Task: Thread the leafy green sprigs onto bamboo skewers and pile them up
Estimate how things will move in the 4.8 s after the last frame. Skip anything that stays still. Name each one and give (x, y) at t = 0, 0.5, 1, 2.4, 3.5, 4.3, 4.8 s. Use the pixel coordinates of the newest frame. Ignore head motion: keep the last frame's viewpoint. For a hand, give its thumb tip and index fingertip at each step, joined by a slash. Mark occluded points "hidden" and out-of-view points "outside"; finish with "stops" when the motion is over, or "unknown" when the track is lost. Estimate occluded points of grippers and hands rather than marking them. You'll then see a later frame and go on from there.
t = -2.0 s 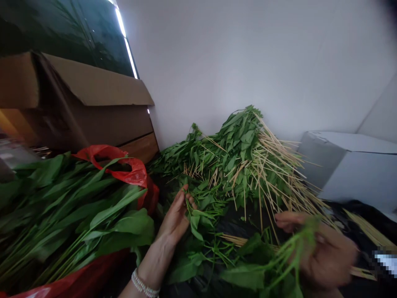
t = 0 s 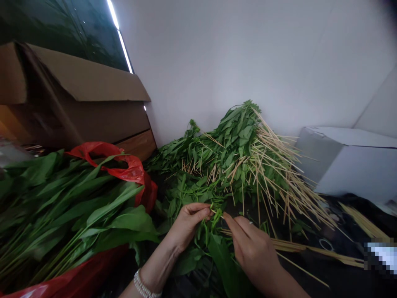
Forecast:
bamboo skewer full of green sprigs: (220, 225) (231, 214) (266, 182) (219, 227) (217, 231) (212, 233) (244, 239)
leafy green sprig: (207, 225) (217, 214) hidden hidden hidden hidden hidden
left hand: (211, 211)/(211, 208) (206, 203)/(210, 199) (225, 233)/(211, 240) (209, 206)/(211, 205) (214, 215)/(211, 216) (216, 217)/(215, 218) (194, 193)/(203, 198)
right hand: (236, 229)/(224, 215) (257, 213)/(247, 203) (288, 195)/(286, 186) (238, 226)/(226, 216) (236, 231)/(223, 218) (234, 231)/(223, 222) (261, 226)/(253, 223)

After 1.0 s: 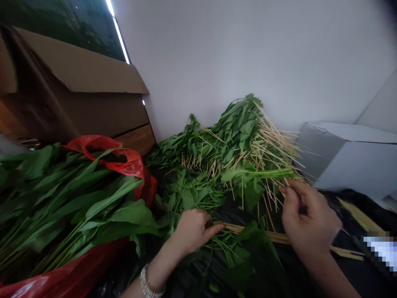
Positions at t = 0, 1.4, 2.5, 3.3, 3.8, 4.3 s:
bamboo skewer full of green sprigs: (267, 176) (218, 220) (217, 224) (212, 226) (244, 232) (275, 232)
left hand: (224, 226)/(211, 233) (209, 200)/(211, 199) (214, 209)/(211, 210) (216, 211)/(215, 211) (193, 187)/(203, 192) (195, 208)/(208, 204)
right hand: (289, 189)/(287, 180) (238, 219)/(226, 210) (235, 224)/(223, 212) (234, 224)/(223, 216) (261, 219)/(253, 217) (273, 210)/(268, 212)

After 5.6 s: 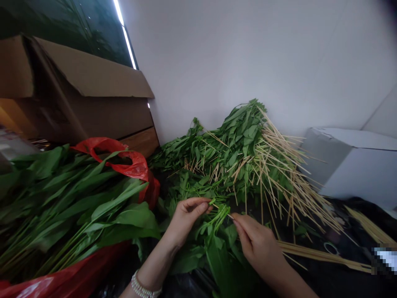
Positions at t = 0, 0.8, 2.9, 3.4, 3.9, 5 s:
left hand: (209, 204)/(210, 200) (208, 203)/(208, 200) (217, 221)/(220, 215) (210, 203)/(210, 197) (211, 204)/(210, 201) (221, 219)/(218, 214)

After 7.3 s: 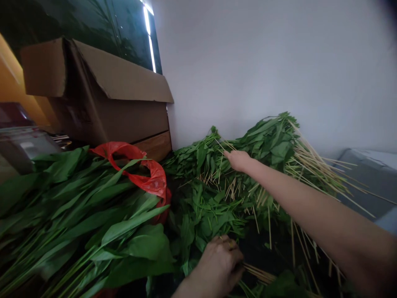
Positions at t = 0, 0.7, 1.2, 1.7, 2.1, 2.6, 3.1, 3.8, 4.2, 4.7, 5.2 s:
thin bamboo skewer: hidden hidden hidden hidden hidden outside outside (336, 295) (335, 293) outside outside
small leafy green sprig: hidden hidden (295, 295) (262, 276) (221, 263) hidden hidden hidden hidden hidden hidden
slender green sprig: hidden hidden hidden hidden hidden hidden hidden hidden (235, 231) (241, 258) (245, 268)
left hand: (244, 271)/(241, 268) (245, 260)/(247, 263) (245, 256)/(247, 257) (261, 267)/(262, 260) (223, 222)/(225, 224) (237, 244)/(239, 224) (237, 244)/(249, 233) (239, 245)/(244, 244) (223, 222)/(222, 217) (242, 240)/(239, 233) (244, 244)/(245, 239)
right hand: (225, 163)/(225, 156) (316, 267)/(294, 261) (328, 287)/(310, 286) outside/(263, 280) (288, 271)/(273, 257) (286, 287)/(286, 294) (295, 270)/(281, 262) (287, 262)/(268, 237) (287, 262)/(269, 235) (283, 267)/(267, 248) (280, 269)/(262, 250)

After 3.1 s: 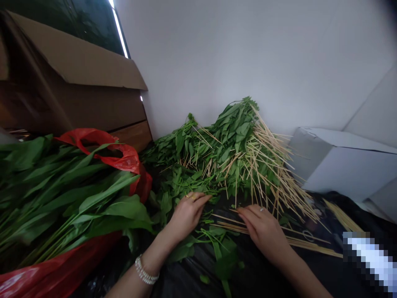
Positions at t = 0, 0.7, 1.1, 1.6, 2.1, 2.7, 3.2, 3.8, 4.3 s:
thin bamboo skewer: (264, 229) (257, 217) (262, 219) (259, 225) (257, 229) (258, 230) (256, 231) (255, 233) (253, 233)
slender green sprig: hidden hidden (199, 194) (203, 212) (207, 218) (208, 218) (209, 219) (210, 223) (214, 227)
left hand: (205, 206)/(214, 197) (208, 209)/(213, 208) (189, 188)/(189, 186) (203, 198)/(204, 196) (206, 202)/(209, 200) (208, 203)/(206, 199) (208, 205)/(206, 201) (210, 208)/(207, 205) (216, 213)/(213, 208)
right hand: (244, 215)/(236, 212) (234, 207)/(221, 192) (237, 209)/(226, 194) (233, 212)/(223, 201) (231, 214)/(219, 204) (232, 214)/(220, 204) (230, 216)/(219, 206) (227, 217)/(217, 209) (224, 215)/(216, 212)

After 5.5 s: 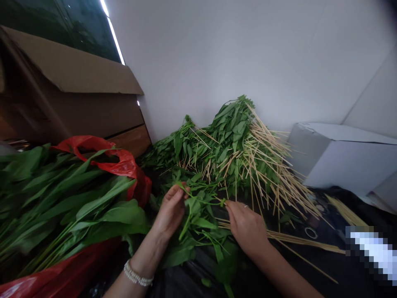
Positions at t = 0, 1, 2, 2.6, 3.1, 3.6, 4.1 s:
thin bamboo skewer: (264, 231) (255, 228) (258, 232) (258, 231) (259, 233) (263, 233) (268, 231)
slender green sprig: (214, 209) (216, 222) (217, 224) (217, 226) (216, 224) (217, 226) (220, 220)
leafy green sprig: (194, 209) (203, 221) (205, 224) (212, 225) (212, 224) (213, 225) (215, 220)
broad-leaved green sprig: hidden hidden hidden hidden (187, 241) (193, 239) (185, 223)
left hand: (186, 192)/(185, 187) (203, 202)/(204, 197) (206, 206)/(206, 204) (200, 202)/(202, 197) (178, 233)/(184, 234) (184, 222)/(189, 221) (186, 186)/(187, 183)
right hand: (230, 207)/(225, 205) (228, 214)/(218, 205) (229, 217)/(217, 208) (227, 215)/(219, 207) (227, 215)/(219, 208) (228, 215)/(220, 208) (234, 208)/(227, 204)

